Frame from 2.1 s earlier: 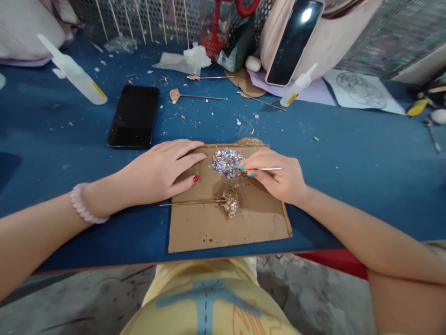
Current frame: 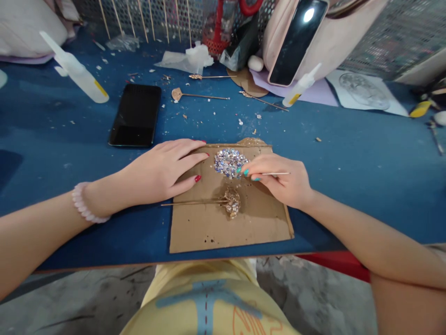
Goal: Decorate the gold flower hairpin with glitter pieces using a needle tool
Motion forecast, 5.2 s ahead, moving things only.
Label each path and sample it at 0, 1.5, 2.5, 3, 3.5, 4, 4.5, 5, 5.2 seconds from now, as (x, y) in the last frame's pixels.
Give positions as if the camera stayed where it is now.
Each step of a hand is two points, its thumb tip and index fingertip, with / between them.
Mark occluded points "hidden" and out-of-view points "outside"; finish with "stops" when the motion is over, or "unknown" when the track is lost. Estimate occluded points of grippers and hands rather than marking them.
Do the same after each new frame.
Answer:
thin metal needle tool (tweezers): (265, 174) (261, 178) (269, 207) (267, 208) (267, 209) (274, 203) (263, 178) (258, 177) (264, 174)
left hand: (199, 177)/(207, 157) (197, 176)/(207, 157) (202, 202)/(194, 202) (202, 200)/(195, 202) (202, 200)/(195, 202) (202, 200)/(196, 203) stops
right hand: (249, 174)/(242, 177) (250, 179)/(244, 183) (254, 213)/(246, 213) (252, 214)/(246, 215) (251, 214)/(245, 216) (256, 208)/(248, 206) (250, 180)/(245, 184) (249, 177)/(244, 181) (251, 176)/(245, 180)

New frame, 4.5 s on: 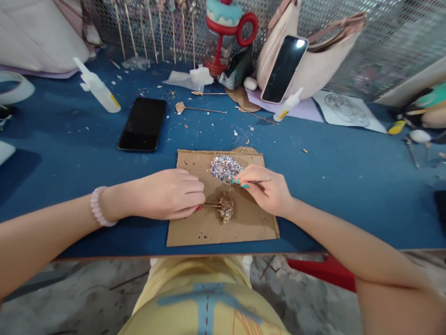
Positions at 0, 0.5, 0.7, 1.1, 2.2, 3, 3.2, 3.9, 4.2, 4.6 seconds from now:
thin metal needle tool (tweezers): (252, 182) (248, 181) (253, 179) (246, 175) (245, 165) stops
right hand: (241, 183)/(237, 187) (240, 181)/(236, 185) (242, 180)/(237, 184) (237, 175)/(232, 179) (237, 166)/(231, 168) stops

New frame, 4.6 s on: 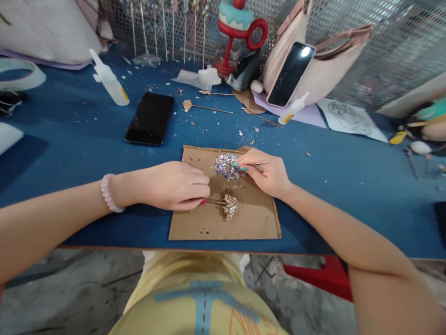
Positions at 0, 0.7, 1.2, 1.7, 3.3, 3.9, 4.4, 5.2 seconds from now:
gold flower hairpin: (226, 204) (223, 203) (222, 202) (221, 203) (206, 196) (210, 189) stops
thin metal needle tool (tweezers): (251, 165) (251, 174) (248, 177) (246, 174) (256, 171) (253, 174) stops
left hand: (206, 197)/(196, 198) (203, 197)/(193, 198) (199, 199)/(189, 201) (198, 198)/(190, 200) (185, 179)/(173, 184) (181, 178)/(178, 179) stops
right hand: (240, 165)/(235, 169) (240, 173)/(236, 177) (236, 179)/(232, 182) (236, 176)/(230, 179) (244, 174)/(239, 178) stops

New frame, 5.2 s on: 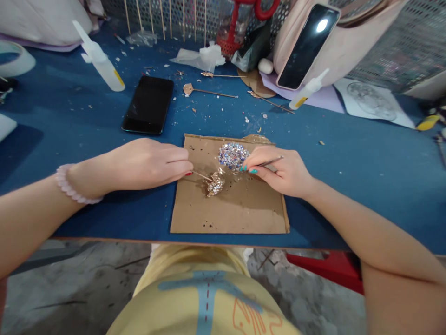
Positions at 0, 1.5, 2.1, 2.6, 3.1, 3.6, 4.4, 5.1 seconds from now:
right hand: (247, 167)/(244, 173) (249, 170)/(246, 176) (250, 160)/(244, 163) (249, 160)/(245, 164) (249, 161)/(245, 164) (248, 164)/(243, 167) (247, 169)/(244, 176) (248, 170)/(244, 175)

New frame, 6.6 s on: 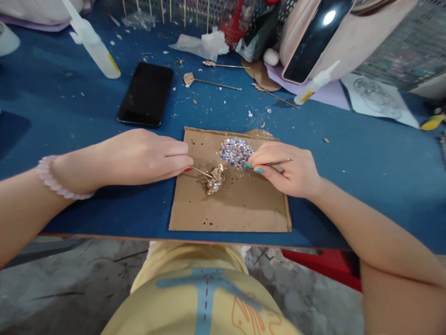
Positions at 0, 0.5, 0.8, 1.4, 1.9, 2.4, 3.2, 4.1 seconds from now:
thin metal needle tool (tweezers): (268, 165) (268, 163) (268, 163) (268, 163) (268, 161) (266, 163) (257, 199) (251, 210)
right hand: (254, 165)/(252, 172) (254, 163)/(251, 171) (254, 165)/(251, 172) (253, 164)/(249, 171) (253, 163)/(247, 166) (251, 166)/(245, 170) (245, 196)/(246, 197) (241, 208)/(244, 204)

